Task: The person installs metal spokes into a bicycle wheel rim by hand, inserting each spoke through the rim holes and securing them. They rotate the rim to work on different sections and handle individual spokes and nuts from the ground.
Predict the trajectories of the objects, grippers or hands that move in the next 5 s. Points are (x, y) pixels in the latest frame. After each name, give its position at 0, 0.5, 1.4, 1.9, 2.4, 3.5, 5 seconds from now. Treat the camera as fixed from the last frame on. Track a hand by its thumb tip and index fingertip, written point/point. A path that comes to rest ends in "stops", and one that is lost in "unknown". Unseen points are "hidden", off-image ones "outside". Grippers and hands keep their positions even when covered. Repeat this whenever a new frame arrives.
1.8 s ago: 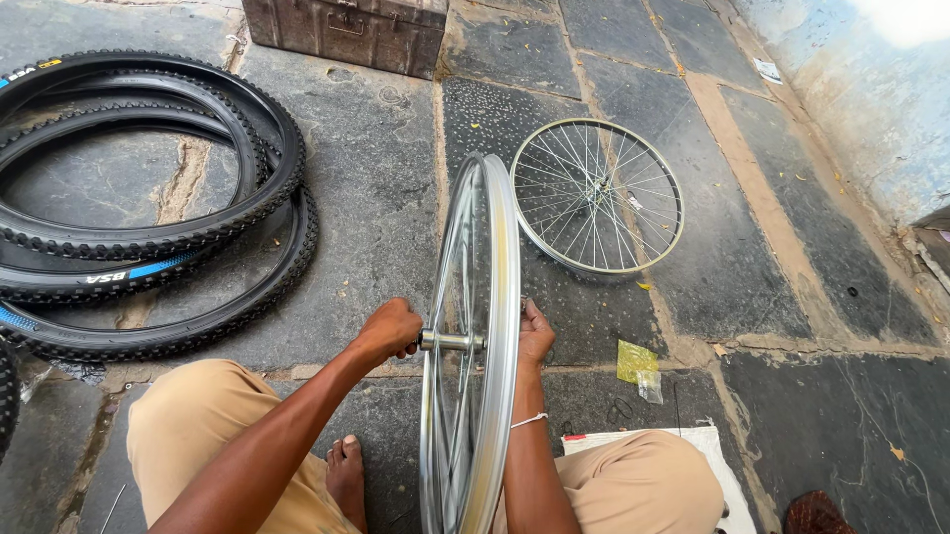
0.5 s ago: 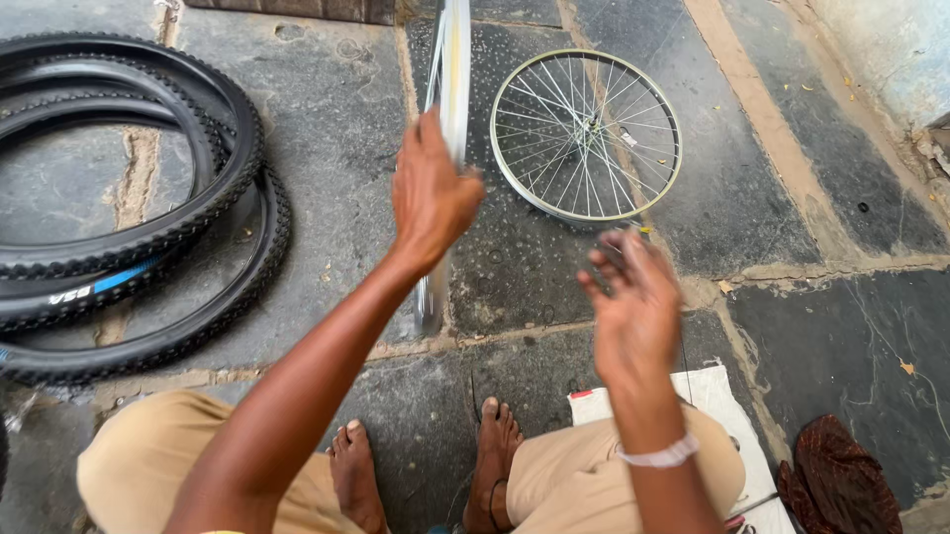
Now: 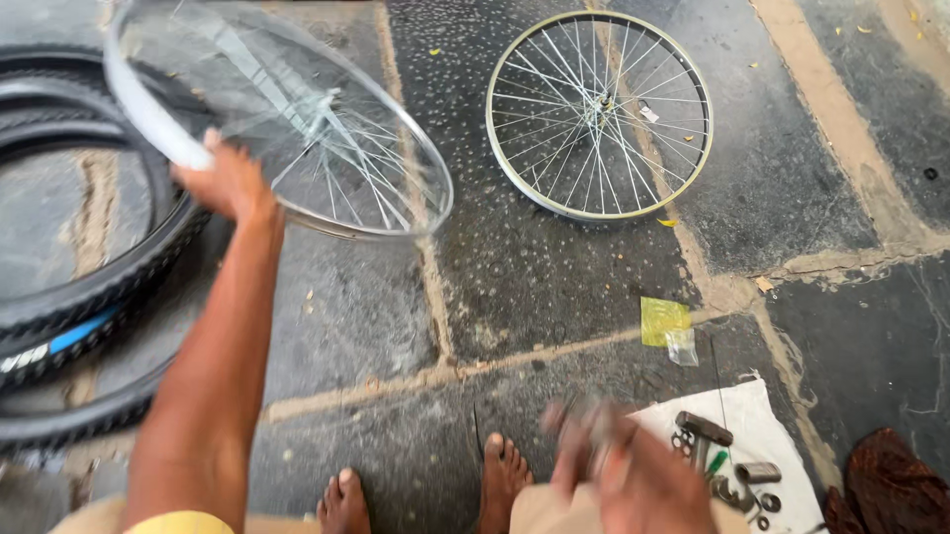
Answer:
silver spoked bicycle wheel: (297, 131) (364, 182) stops
silver spoked bicycle wheel: hidden hidden outside outside outside (407, 436) (446, 522)
small round metal spoke wrench: (597, 423) (579, 380) (548, 307) (580, 337) hidden (570, 366) (515, 332)
left hand: (215, 132)/(190, 137) (384, 305)/(396, 304) outside outside outside (297, 319)/(323, 336) (380, 516)/(404, 464)
right hand: (682, 401)/(652, 396) (662, 399)/(640, 401) (567, 333)/(551, 342) (583, 355)/(577, 363) (577, 349)/(583, 355) (565, 369)/(565, 372) (535, 328)/(517, 333)

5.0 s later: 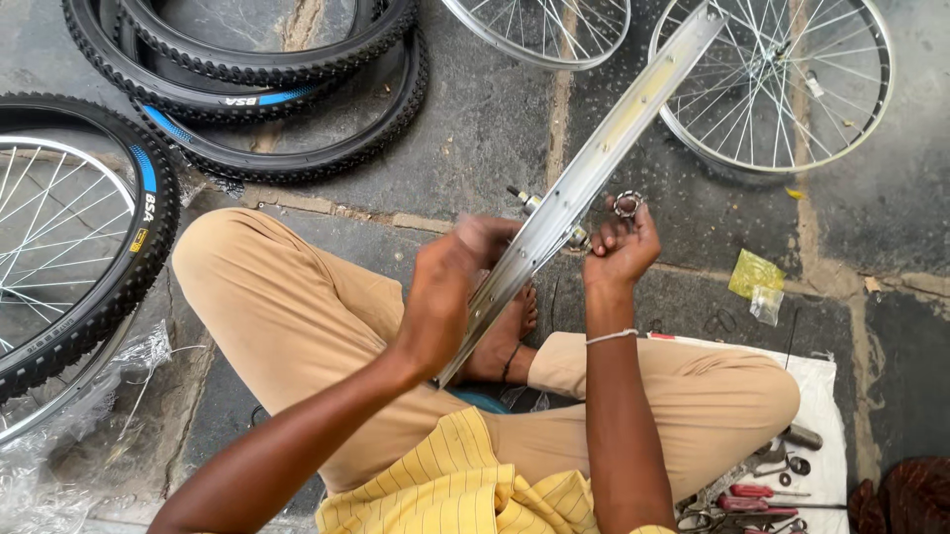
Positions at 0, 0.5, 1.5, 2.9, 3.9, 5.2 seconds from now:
silver spoked bicycle wheel: (572, 208) (524, 211) (515, 221) stops
small round metal spoke wrench: (626, 205) (484, 301) (400, 287) (397, 271) (369, 274) (411, 263)
left hand: (502, 244)/(521, 230) (425, 316)/(426, 274) (361, 275)/(368, 287) (354, 271)/(365, 295) (341, 273)/(349, 269) (348, 264)/(368, 287)
right hand: (648, 205)/(628, 205) (483, 321)/(505, 283) (402, 308)/(411, 277) (401, 292)/(406, 249) (364, 286)/(374, 245) (411, 283)/(417, 251)

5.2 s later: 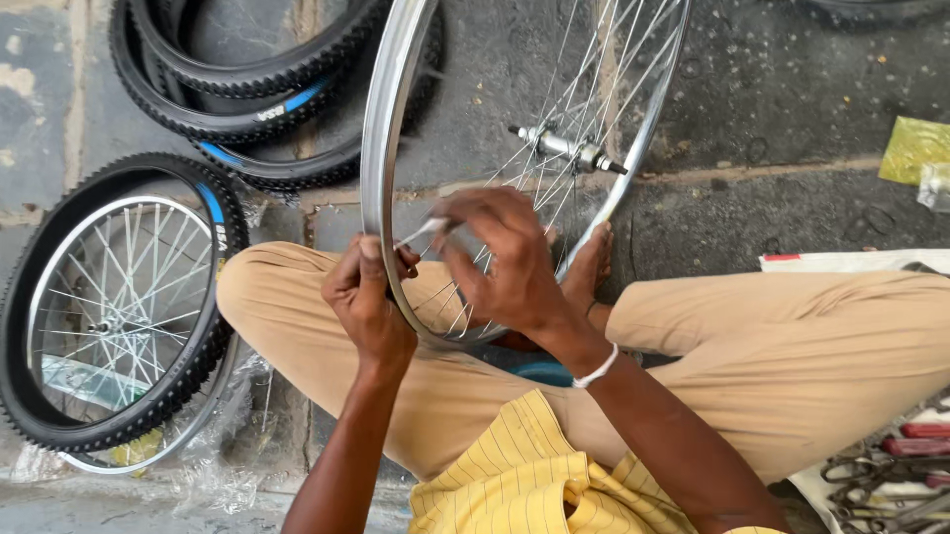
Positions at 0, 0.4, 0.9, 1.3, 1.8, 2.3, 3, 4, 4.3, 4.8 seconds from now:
small round metal spoke wrench: (430, 228) (422, 252) (424, 253) (420, 253) (438, 224) (408, 239) (406, 248) (413, 253) stops
left hand: (368, 243)/(402, 261) (377, 254)/(398, 258) (382, 258)/(401, 258) (381, 253)/(403, 253) (368, 230)/(393, 262) (367, 244)/(384, 236) (367, 244)/(382, 245) (371, 244)/(390, 246) stops
right hand: (436, 249)/(435, 214) (425, 261)/(422, 221) (427, 280)/(427, 232) (416, 271)/(419, 219) (428, 245)/(446, 207) (409, 257)/(410, 197) (408, 271)/(402, 211) (432, 282)/(428, 246) (438, 274)/(433, 231) (430, 278)/(420, 217)

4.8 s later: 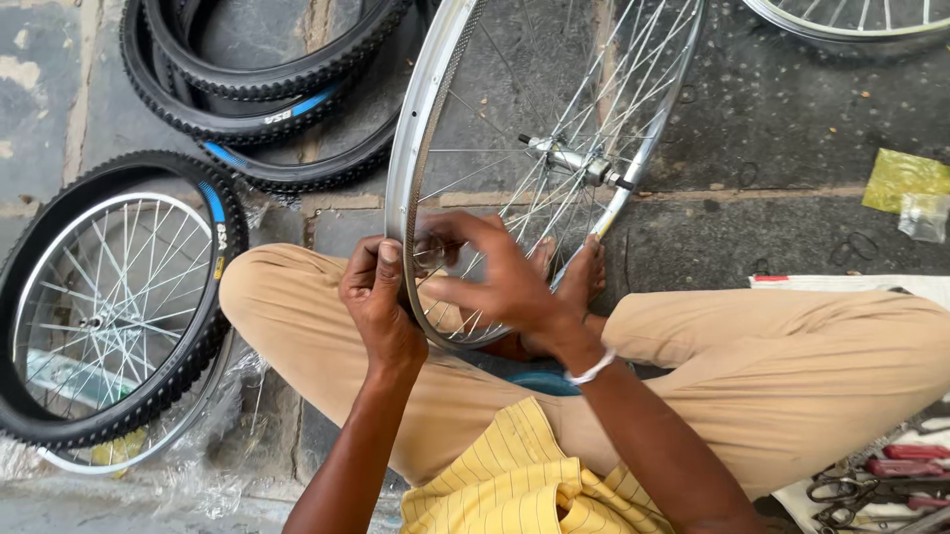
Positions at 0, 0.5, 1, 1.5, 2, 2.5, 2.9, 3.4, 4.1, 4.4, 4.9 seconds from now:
small round metal spoke wrench: (427, 252) (430, 256) (444, 221) (410, 242) (414, 245) (412, 225) (425, 240) (438, 241) (436, 233) (421, 246) (418, 240)
left hand: (388, 245)/(404, 251) (390, 247)/(407, 248) (380, 222)/(398, 259) (375, 239)/(388, 236) (371, 241)/(385, 238) (343, 216)/(378, 221) (385, 238)/(405, 254) (389, 237)/(404, 242) (366, 212)/(403, 230) (380, 238)/(401, 256) (378, 236)/(395, 242)
right hand: (438, 282)/(431, 221) (425, 270)/(431, 215) (443, 239)/(454, 197) (413, 248)/(406, 195) (427, 271)/(422, 240) (419, 251)/(427, 222) (438, 267)/(428, 220) (433, 255)/(430, 215) (437, 256)/(447, 226) (434, 268)/(423, 216) (425, 262)/(427, 222)

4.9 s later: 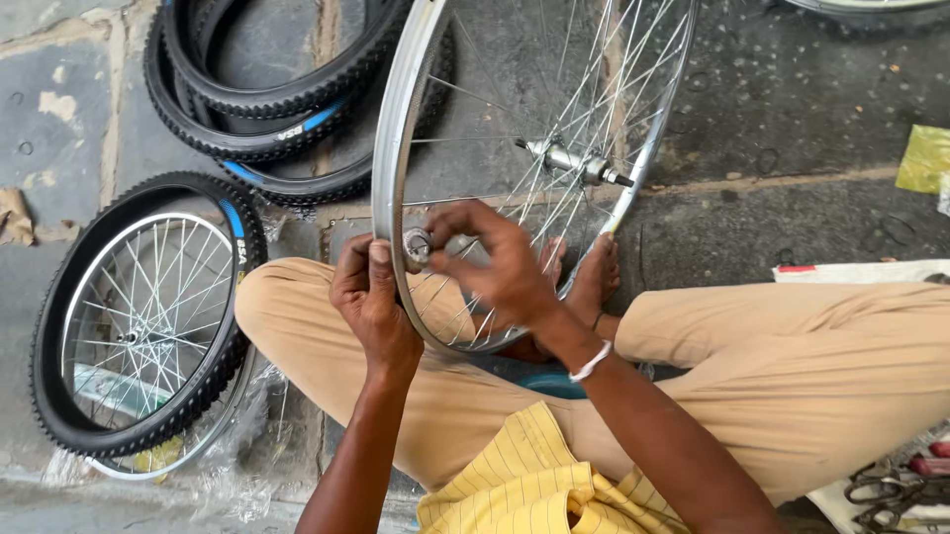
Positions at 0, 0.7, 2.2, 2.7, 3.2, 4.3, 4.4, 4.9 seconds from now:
small round metal spoke wrench: (416, 248) (424, 254) (436, 262) (426, 264) (435, 256) (418, 248) (414, 248) (416, 231)
left hand: (376, 247)/(394, 251) (381, 250)/(396, 249) (390, 260)/(406, 263) (389, 259)/(405, 265) (371, 224)/(400, 247) (380, 249)/(392, 244) (374, 249)/(389, 249) (344, 218)/(383, 218)
right hand: (424, 270)/(423, 230) (421, 269)/(419, 214) (431, 275)/(430, 229) (438, 286)/(434, 247) (432, 270)/(436, 247) (417, 266)/(410, 218) (431, 272)/(422, 241) (422, 249)/(432, 225)

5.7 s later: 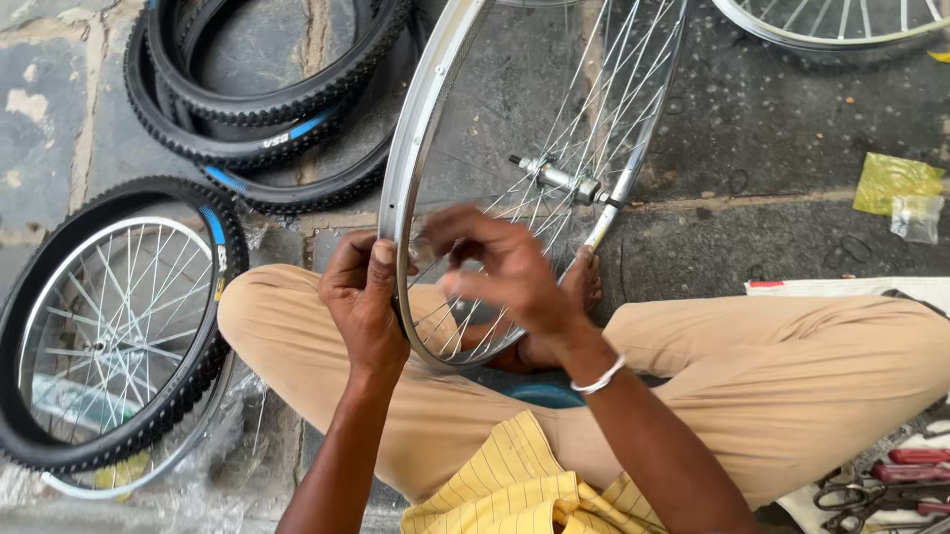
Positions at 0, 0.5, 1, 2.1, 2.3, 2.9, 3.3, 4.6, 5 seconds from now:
small round metal spoke wrench: (420, 252) (428, 249) (426, 243) (422, 258) (423, 254) (418, 260) (468, 241) (428, 260) (423, 266)
left hand: (385, 240)/(397, 238) (389, 240)/(401, 240) (386, 245)/(401, 246) (384, 255)/(395, 253) (375, 258)/(388, 253) (378, 251)/(387, 245) (386, 239)/(415, 272) (386, 249)/(399, 252) (385, 253)/(397, 257)
right hand: (440, 272)/(435, 235) (435, 272)/(426, 214) (432, 264)/(433, 230) (420, 284)/(417, 233) (423, 270)/(419, 233) (421, 285)/(418, 249) (465, 257)/(464, 223) (430, 284)/(425, 221) (437, 284)/(434, 245)

